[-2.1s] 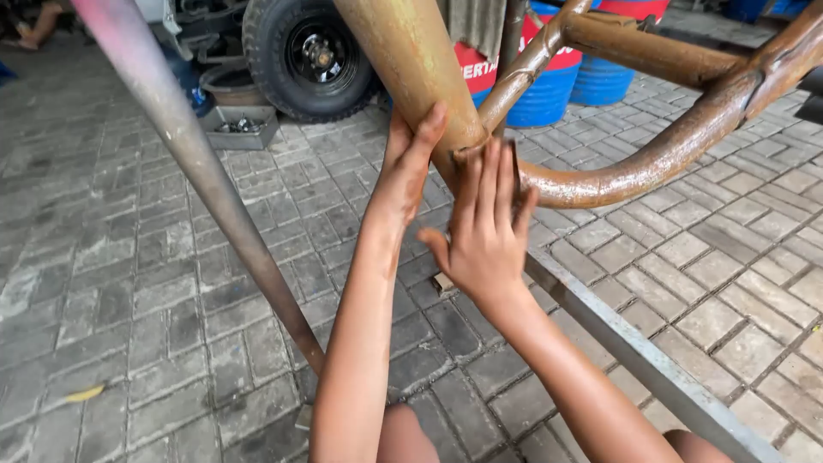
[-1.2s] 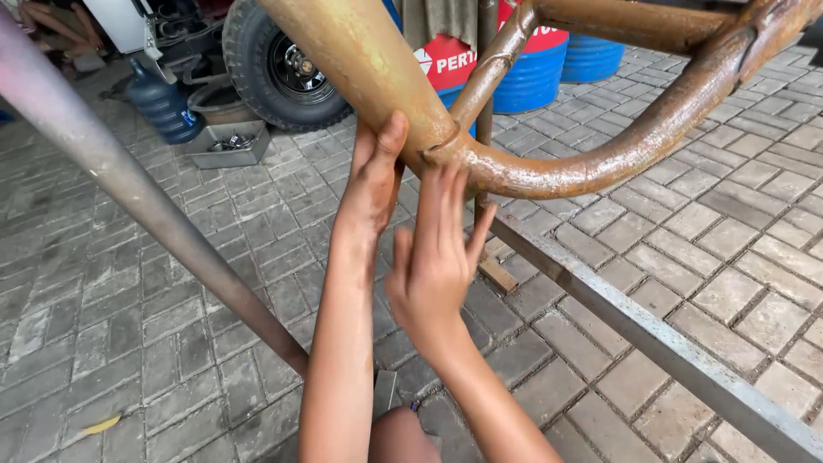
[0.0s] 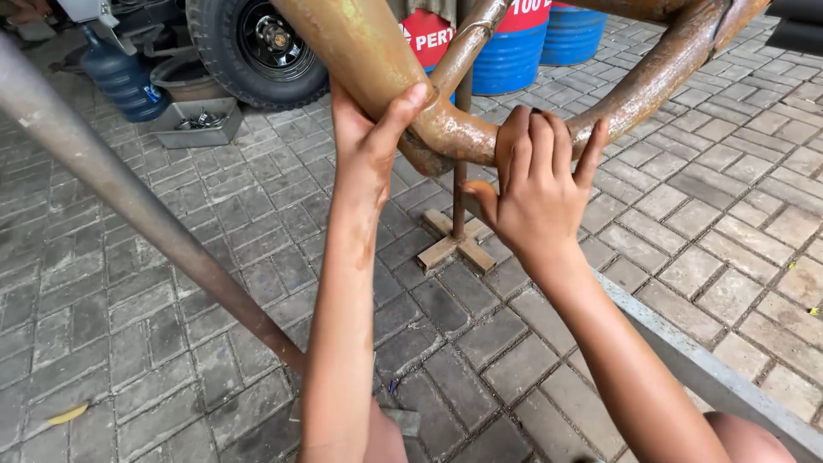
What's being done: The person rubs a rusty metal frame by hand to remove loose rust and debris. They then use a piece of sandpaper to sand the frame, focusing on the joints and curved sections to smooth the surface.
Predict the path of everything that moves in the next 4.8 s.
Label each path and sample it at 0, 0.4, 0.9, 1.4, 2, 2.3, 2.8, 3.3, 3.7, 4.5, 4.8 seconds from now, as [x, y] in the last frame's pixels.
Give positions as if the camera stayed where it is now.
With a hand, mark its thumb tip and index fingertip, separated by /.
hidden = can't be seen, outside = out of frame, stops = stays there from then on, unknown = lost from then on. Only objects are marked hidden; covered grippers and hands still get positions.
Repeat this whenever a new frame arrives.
small brown piece of sandpaper: [522, 132] [494, 136] [464, 136] [636, 63] [632, 81] [561, 128] [605, 103] [687, 30] [591, 124] [697, 1] outside
left hand: [416, 90]/[366, 38] [411, 94]/[364, 40] [413, 100]/[368, 46] [411, 95]/[358, 40] [419, 102]/[354, 35] [423, 106]/[367, 43] [427, 101]/[372, 43] [420, 98]/[364, 42] [428, 107]/[374, 43] [413, 102]/[360, 38] [425, 109]/[362, 36]
right hand: [464, 186]/[522, 113] [427, 209]/[494, 123] [422, 176]/[469, 99] [639, 67]/[626, 55] [656, 96]/[629, 88] [569, 162]/[546, 130] [600, 145]/[590, 94] [691, 68]/[673, 23] [601, 167]/[574, 131] [723, 16]/outside [729, 5]/outside

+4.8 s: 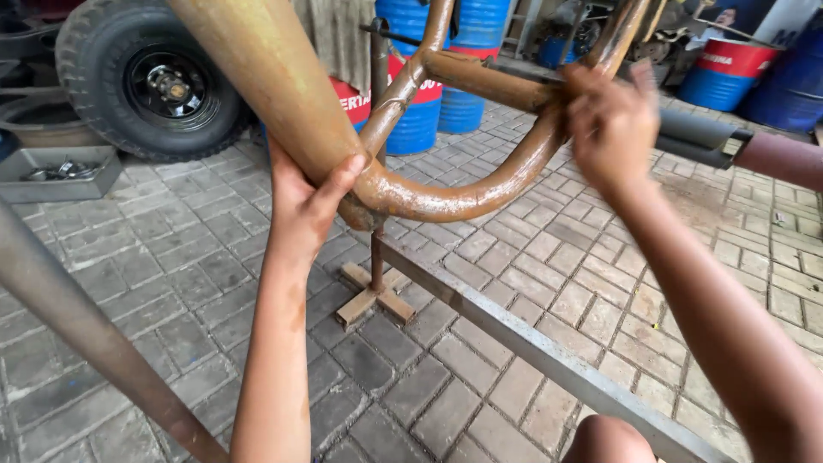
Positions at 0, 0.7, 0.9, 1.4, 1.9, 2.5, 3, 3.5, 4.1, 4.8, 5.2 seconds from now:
small brown piece of sandpaper: [572, 87] [501, 171] [465, 177] [437, 223] [491, 190] [468, 199] [530, 156] [523, 157] [397, 233] [387, 185] [464, 279]
left hand: [363, 161]/[299, 94] [364, 158]/[299, 94] [356, 156]/[297, 93] [355, 152]/[295, 93] [354, 153]/[292, 92] [345, 155]/[291, 98] [349, 156]/[290, 95] [350, 154]/[280, 88] [351, 159]/[289, 93] [346, 158]/[284, 91] [351, 158]/[295, 96]
right hand: [580, 98]/[571, 89] [489, 209]/[497, 164] [447, 222]/[454, 173] [438, 261]/[419, 230] [476, 219]/[472, 185] [456, 227]/[446, 196] [513, 172]/[507, 145] [508, 179]/[506, 153] [382, 281]/[389, 236] [316, 248]/[367, 186] [468, 297]/[445, 309]

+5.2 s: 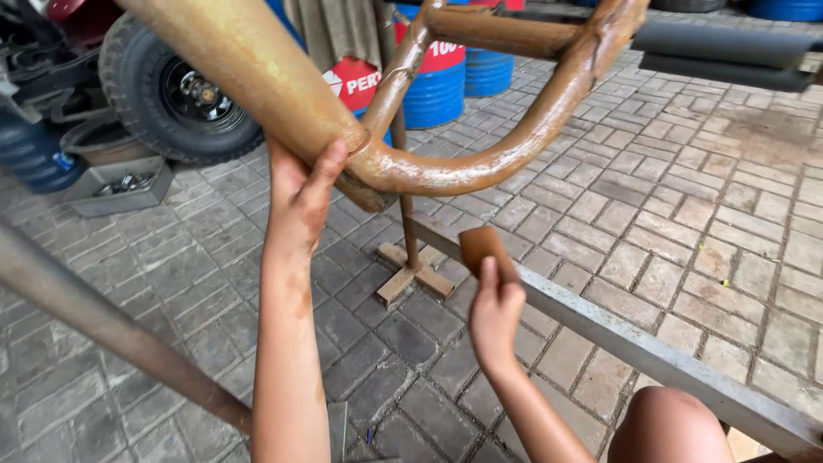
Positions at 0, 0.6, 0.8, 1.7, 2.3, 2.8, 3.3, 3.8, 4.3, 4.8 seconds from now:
small brown piece of sandpaper: [485, 251] [554, 171] [552, 157] hidden hidden [503, 261] outside [708, 232] [498, 181] [473, 177]
left hand: [348, 141]/[289, 86] [356, 144]/[303, 92] [358, 143]/[305, 92] [344, 156]/[312, 110] [352, 149]/[298, 100] [347, 140]/[296, 87] [340, 152]/[294, 100] [347, 144]/[287, 96] [349, 139]/[291, 85] [339, 143]/[279, 96]
right hand: [490, 269]/[468, 282] [552, 134]/[551, 151] [563, 117]/[556, 146] [506, 135]/[564, 73] [506, 132]/[529, 68] [511, 294]/[471, 259] outside [687, 235]/[691, 211] [471, 223]/[474, 180] [431, 224]/[442, 161]

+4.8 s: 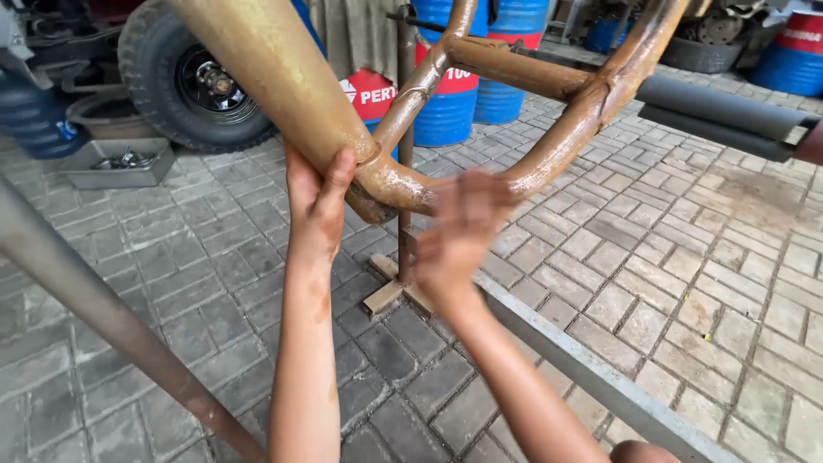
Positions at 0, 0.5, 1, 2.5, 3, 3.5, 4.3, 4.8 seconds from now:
small brown piece of sandpaper: [473, 195] [418, 204] [408, 203] hidden hidden hidden [470, 351] [510, 291]
left hand: [351, 146]/[300, 95] [337, 153]/[309, 109] [328, 157]/[306, 113] unknown
right hand: [428, 235]/[446, 176] [368, 236]/[383, 192] [385, 221]/[373, 201] [421, 236]/[382, 234] [400, 199]/[348, 195] [442, 252]/[413, 252] [477, 334]/[469, 335] [532, 289]/[507, 296]

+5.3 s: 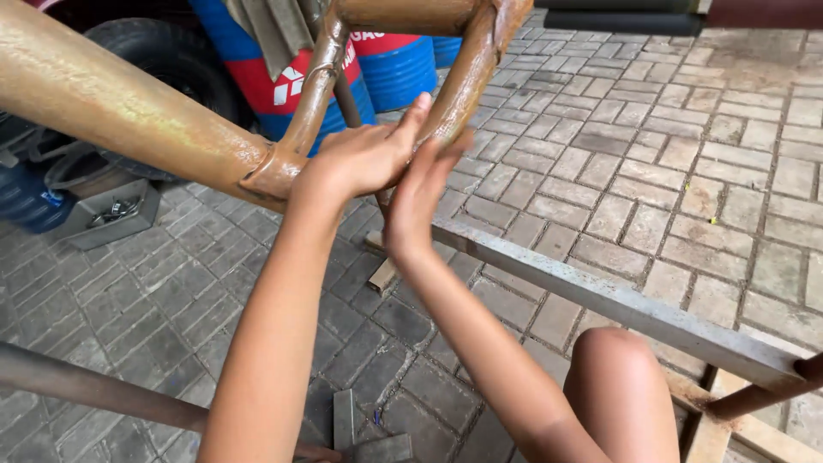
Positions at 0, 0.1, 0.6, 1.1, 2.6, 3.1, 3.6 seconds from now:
small brown piece of sandpaper: [416, 235] [405, 230] [340, 198] hidden hidden hidden hidden
left hand: [423, 98]/[410, 135] [419, 92]/[409, 128] [372, 52]/[412, 74] [394, 62]/[424, 90] unknown
right hand: [432, 117]/[474, 114] [471, 103]/[504, 93] [316, 213]/[369, 188] [438, 145]/[470, 132] [271, 170]/[286, 143] [300, 90]/[324, 113] [409, 117]/[405, 100]

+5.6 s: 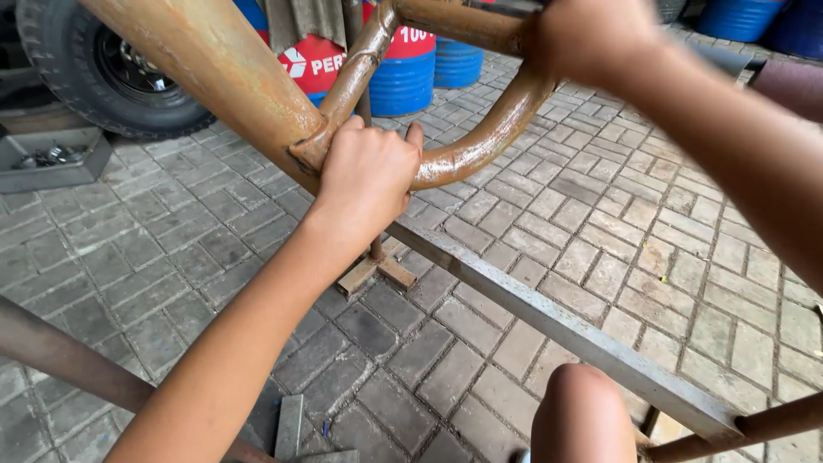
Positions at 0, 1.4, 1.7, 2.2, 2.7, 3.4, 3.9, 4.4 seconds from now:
small brown piece of sandpaper: hidden hidden hidden [534, 229] [509, 265] [473, 168] [513, 111] [458, 161]
left hand: [400, 193]/[417, 131] [398, 189]/[414, 118] [395, 182]/[413, 117] [411, 195]/[411, 115] [544, 95]/[489, 80] [528, 114]/[472, 65] [520, 112]/[468, 83] [525, 89]/[459, 43]
right hand: [533, 57]/[556, 57] [568, 13]/outside outside [541, 225]/[536, 225] [524, 253]/[527, 258] [532, 105]/[479, 94] [572, 89]/[506, 62] [489, 109]/[437, 94]

